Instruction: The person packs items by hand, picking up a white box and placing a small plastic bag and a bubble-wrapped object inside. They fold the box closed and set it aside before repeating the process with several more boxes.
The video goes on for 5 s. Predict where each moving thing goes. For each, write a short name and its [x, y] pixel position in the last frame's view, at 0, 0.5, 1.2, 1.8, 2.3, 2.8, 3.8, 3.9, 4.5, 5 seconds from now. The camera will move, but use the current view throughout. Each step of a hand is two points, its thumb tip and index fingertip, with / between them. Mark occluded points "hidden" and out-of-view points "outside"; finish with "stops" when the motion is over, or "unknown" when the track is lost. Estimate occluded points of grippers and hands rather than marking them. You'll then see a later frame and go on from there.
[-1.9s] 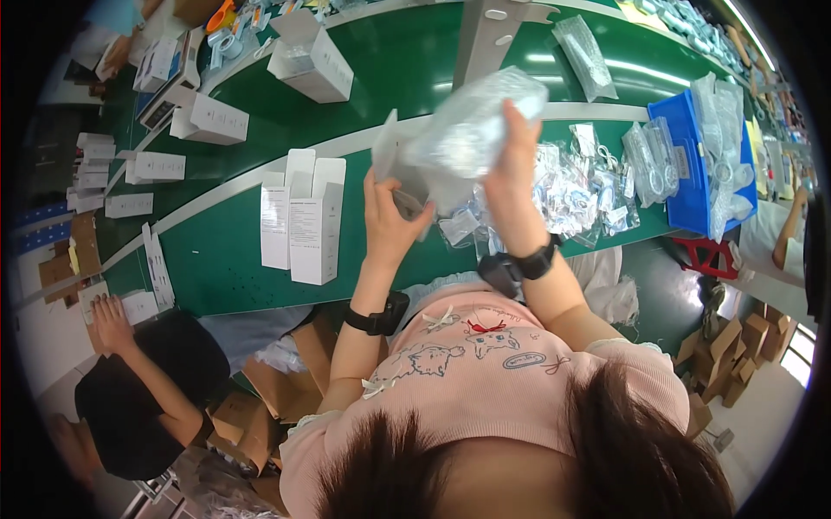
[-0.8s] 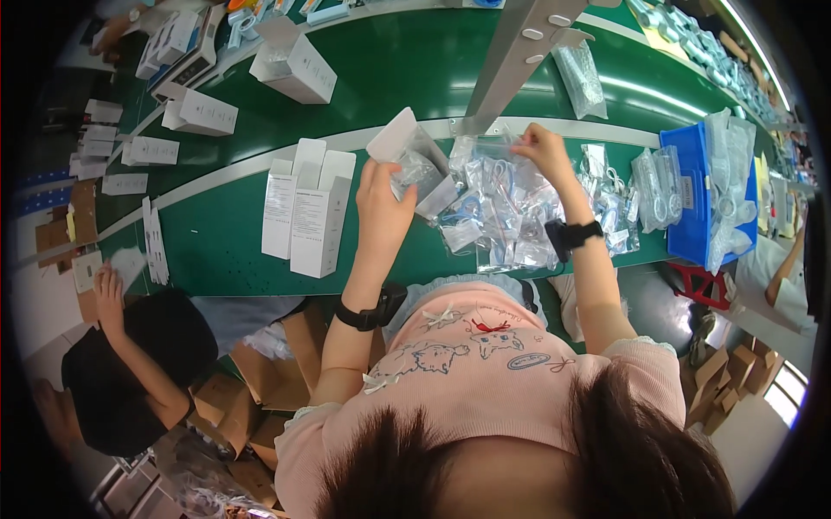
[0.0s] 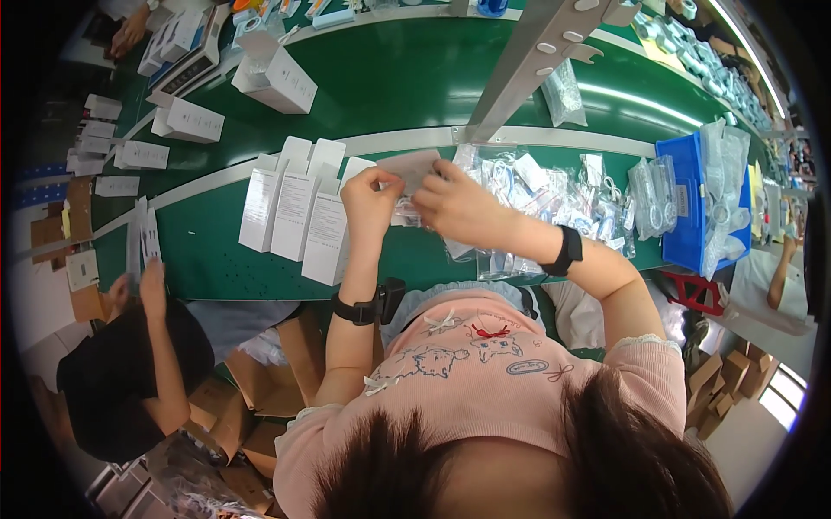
white product box: [409, 182] [420, 158] [396, 48] [288, 82] stops
white product box: [328, 231] [328, 231] [366, 193] [392, 186] [456, 160] [458, 163] [433, 173] [431, 169] [410, 30] [349, 73]
white product box: [295, 208] [295, 208] [295, 208] [295, 208] [295, 208] [295, 208] [295, 208] [295, 208] [407, 201] [410, 205]
bubble-wrapped item: [562, 93] [562, 93] [562, 93] [498, 67] [543, 143] [466, 166] [430, 170] [427, 171] [410, 59] [384, 61]
bubble-wrapped item: hidden hidden hidden hidden [548, 85] [548, 85] [548, 85] [548, 85] [548, 85] [523, 89]
small plastic accessory bag: [409, 208] [421, 182] [398, 47] [358, 56] [358, 56] [358, 56] hidden hidden hidden hidden
small plastic accessory bag: hidden hidden hidden hidden hidden hidden [426, 192] [423, 192] [394, 73] [369, 73]
left hand: [399, 184]/[395, 183] [400, 160]/[395, 161] [385, 226]/[373, 182] [396, 208]/[374, 169] [461, 200]/[425, 161] [458, 196]/[416, 177] [410, 181]/[403, 182] [410, 179]/[402, 177] [410, 235]/[385, 185] [403, 203]/[371, 179]
right hand: [430, 227]/[424, 209] [444, 210]/[425, 181] [396, 101]/[427, 50] [493, 82]/[510, 50] [581, 134]/[579, 124] [481, 180]/[483, 155] [446, 201]/[436, 176] [452, 192]/[446, 157] [403, 89]/[438, 43] [515, 69]/[537, 55]

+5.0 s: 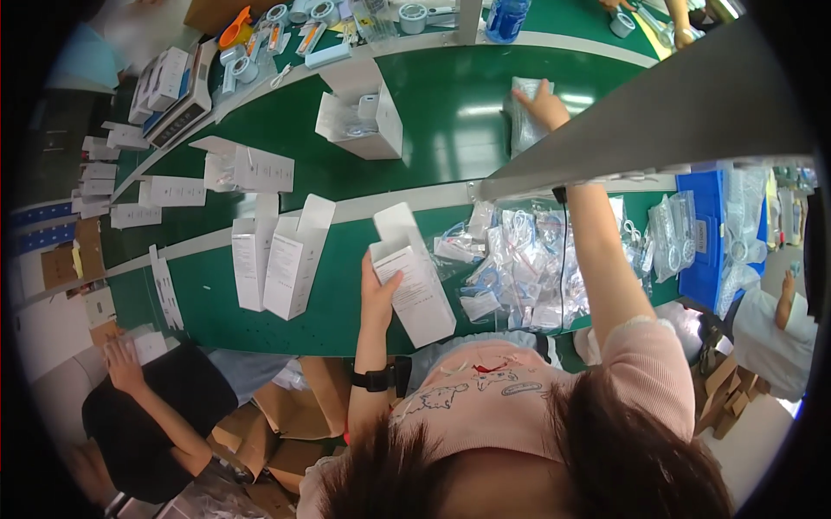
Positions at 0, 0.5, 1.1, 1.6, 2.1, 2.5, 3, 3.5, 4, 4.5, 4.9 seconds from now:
white product box: [413, 279] [454, 243] [444, 260] [445, 294] [447, 301] [445, 312] [435, 292] [420, 239] [369, 142] stops
white product box: [293, 263] [293, 263] [293, 263] [293, 263] [293, 263] [293, 263] [293, 263] [305, 263] [398, 272] [402, 268] [440, 235]
bubble-wrapped item: [528, 117] [578, 209] [446, 254] [444, 283] hidden hidden hidden hidden hidden hidden hidden
bubble-wrapped item: hidden [665, 185] [665, 185] [665, 185] [665, 185] [665, 185] [665, 185] [665, 185] [592, 107] [546, 72] [592, 212]
small plastic accessory bag: hidden hidden hidden [567, 223] [481, 367] [447, 389] [435, 337] [428, 275] [380, 139] [380, 139] hidden
left hand: [405, 275]/[370, 244] [461, 270]/[435, 235] [452, 284]/[413, 268] [437, 296]/[428, 283] [444, 302]/[440, 300] [429, 290]/[423, 289] [420, 283]/[415, 282] [328, 244]/[286, 227] [400, 277]/[367, 239] [403, 264]/[373, 225] [449, 262]/[420, 238]
right hand: [519, 93]/[541, 74] [617, 195]/[615, 168] [514, 240]/[523, 209] [574, 216]/[576, 198] [509, 288]/[502, 273] [463, 309]/[441, 314] [456, 317]/[436, 298] [421, 265]/[442, 182] [427, 215]/[426, 159] [555, 101]/[558, 71] [604, 195]/[618, 152]

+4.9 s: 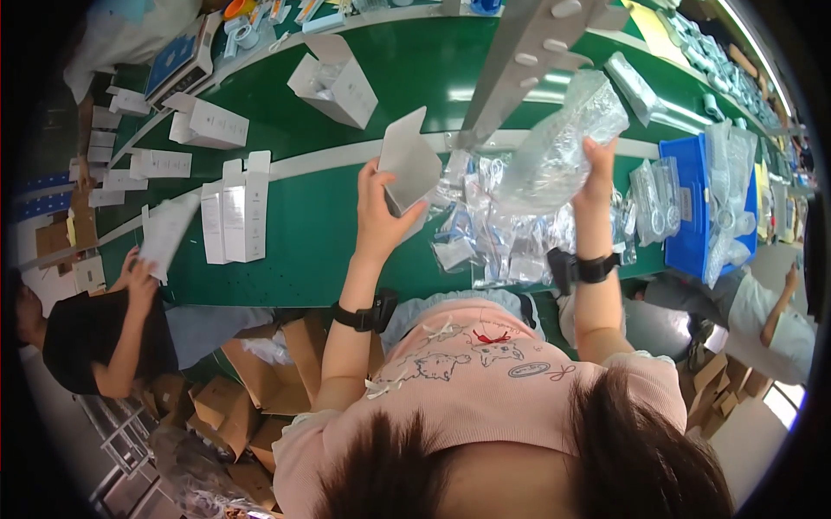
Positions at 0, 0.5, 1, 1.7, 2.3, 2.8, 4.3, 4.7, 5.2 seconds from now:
white product box: [410, 171] [401, 180] [417, 203] [410, 194] [415, 186] [402, 159] [268, 95] stops
white product box: [245, 214] [245, 214] [245, 214] [245, 214] [245, 214] [270, 191] [416, 159] [418, 176] [371, 191]
bubble-wrapped item: [561, 143] [446, 226] [436, 255] hidden hidden hidden hidden hidden hidden
bubble-wrapped item: [632, 87] [632, 87] [632, 87] [632, 87] [632, 87] [632, 87] [565, 137] [451, 163] [375, 198]
small plastic accessory bag: hidden hidden [499, 181] [410, 237] [416, 196] [407, 172] [329, 62] hidden hidden
left hand: [421, 205]/[390, 176] [431, 212]/[388, 204] [424, 225]/[401, 206] [400, 207]/[392, 203] [404, 203]/[395, 200] [293, 187]/[259, 166] [436, 193]/[395, 165] [449, 196]/[402, 183] [399, 211]/[349, 200]
right hand: [577, 137]/[593, 103] [417, 208]/[415, 176] [505, 184]/[505, 171] [445, 225]/[432, 224] [438, 230]/[423, 212] [415, 200]/[430, 124] [582, 118]/[580, 93] [435, 147]/[469, 111] [444, 186]/[437, 166]

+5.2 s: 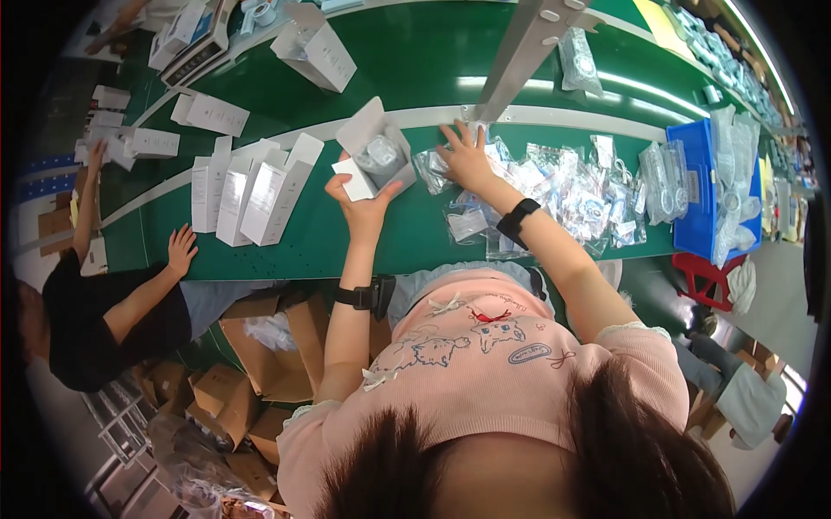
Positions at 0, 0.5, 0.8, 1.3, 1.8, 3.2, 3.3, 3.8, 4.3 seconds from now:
white product box: [375, 156] [375, 159] [371, 166] [374, 170] [399, 47] [202, 105] stops
white product box: [277, 195] [277, 195] [277, 195] [277, 195] [286, 190] [473, 126] [476, 129] [462, 150] [450, 159]
bubble-wrapped item: [579, 61] [579, 61] [579, 61] [579, 61] [579, 61] [603, 132] [592, 133] [485, 156] [462, 160]
small plastic accessory bag: [435, 169] [386, 154] [356, 168] [367, 162] [397, 34] [362, 43] [362, 43] [362, 43] hidden
left hand: [403, 183]/[351, 171] [369, 182]/[360, 173] [355, 180]/[349, 172] [359, 182]/[352, 181] [303, 199]/[295, 169] [471, 171]/[453, 137] [478, 177]/[457, 147] [474, 191]/[431, 172] [443, 184]/[431, 177]
right hand: [448, 163]/[441, 142] [418, 139]/[422, 118] [388, 179]/[376, 175] [411, 196]/[388, 170] [391, 78]/[423, 25] [623, 130]/[608, 118] [617, 134]/[608, 122] [501, 135]/[501, 114] [502, 138]/[505, 126]

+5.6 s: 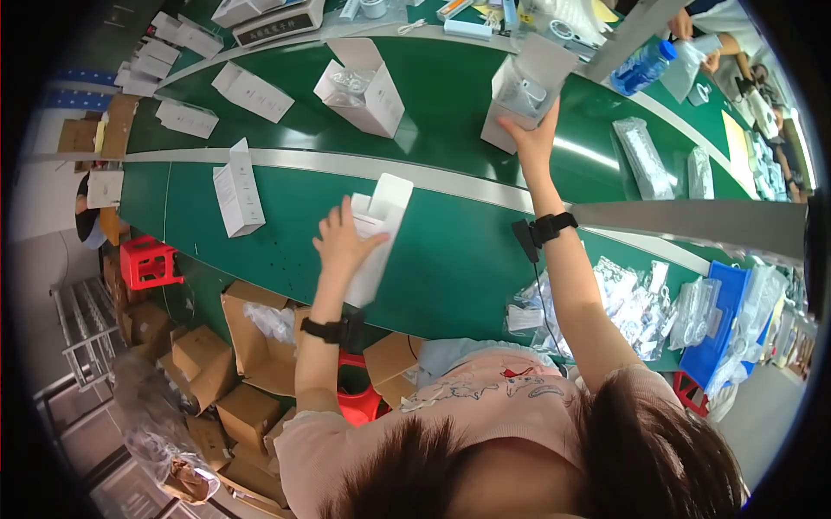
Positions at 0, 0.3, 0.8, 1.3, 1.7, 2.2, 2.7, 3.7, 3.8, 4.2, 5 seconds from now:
white product box: [525, 97] [424, 116] stops
white product box: [374, 240] [370, 257] [370, 257] [466, 289] [464, 286] [565, 248] [599, 254] [578, 249] [576, 248] [578, 249] [532, 143]
white product box: [238, 192] [230, 199] [361, 232] [387, 246] [387, 246] [387, 246] [387, 246] [387, 246] [387, 246] [387, 246] [476, 271]
bubble-wrapped item: [526, 95] [497, 96] [497, 96] [497, 96] hidden hidden hidden hidden hidden hidden hidden
bubble-wrapped item: [643, 158] [643, 158] [643, 158] [594, 155] [651, 237] [641, 285] [620, 291] hidden hidden hidden hidden
small plastic accessory bag: [515, 104] [495, 104] hidden hidden hidden hidden hidden hidden hidden hidden hidden
small plastic accessory bag: hidden hidden hidden hidden hidden hidden hidden [612, 295] [607, 292] [597, 276] [561, 142]
left hand: [370, 234]/[332, 194] [252, 211]/[220, 197] [378, 267]/[365, 244] [462, 273]/[449, 251] [453, 275]/[452, 254] [560, 276]/[543, 241] [582, 284]/[569, 265] [556, 253]/[549, 247] [556, 254]/[548, 248] [545, 248]/[537, 235] [480, 272]/[465, 231]
right hand: [498, 121]/[549, 87] [485, 170]/[529, 141] [641, 235]/[643, 228] [578, 149]/[581, 114] [650, 207]/[658, 191] [656, 255]/[652, 233] [591, 288]/[599, 273] [580, 276]/[588, 266] [575, 275]/[582, 265] [553, 274]/[585, 224] [637, 247]/[630, 235]

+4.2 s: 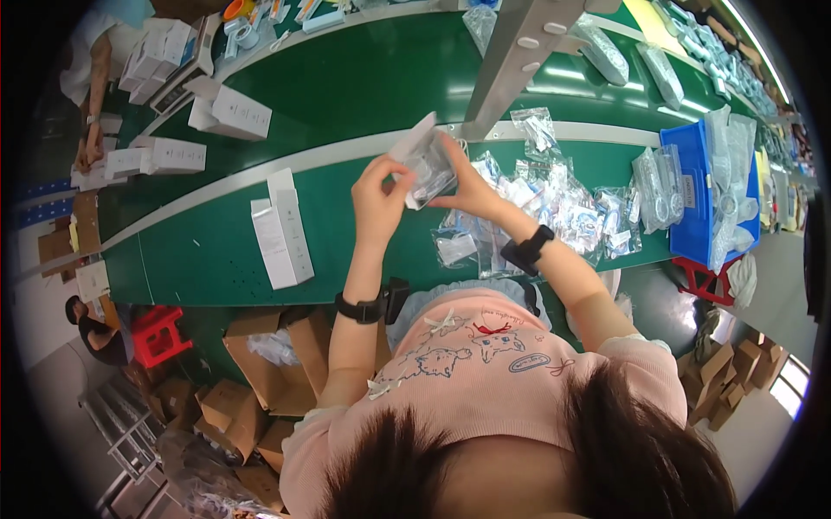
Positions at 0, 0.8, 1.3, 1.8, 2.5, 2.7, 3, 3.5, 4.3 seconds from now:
white product box: [423, 163] [329, 90] stops
white product box: [282, 234] [380, 232] [418, 159] [453, 140] [453, 175] [454, 181] [450, 173] [453, 171] [459, 183]
bubble-wrapped item: [480, 29] [480, 29] [478, 61] [549, 124] [476, 178] [472, 182] hidden hidden hidden
small plastic accessory bag: [430, 179] [328, 74] [328, 74] hidden hidden hidden hidden hidden hidden
small plastic accessory bag: [535, 130] [535, 130] hidden hidden [547, 136] [541, 149] [457, 197] [460, 182] [459, 185]
left hand: [401, 180]/[389, 170] [384, 232]/[360, 199] [430, 193]/[396, 147] [477, 175]/[437, 156] [456, 199]/[443, 190] [444, 190]/[434, 187] [443, 183]/[432, 180] [444, 178]/[433, 178] [444, 176]/[434, 177]
right hand: [430, 203]/[435, 137] [545, 144]/[536, 135] [482, 54]/[492, 24] [534, 122]/[573, 114] [552, 148]/[561, 128] [532, 158]/[555, 129] [473, 202]/[469, 192] [470, 202]/[470, 187] [480, 196]/[487, 150]

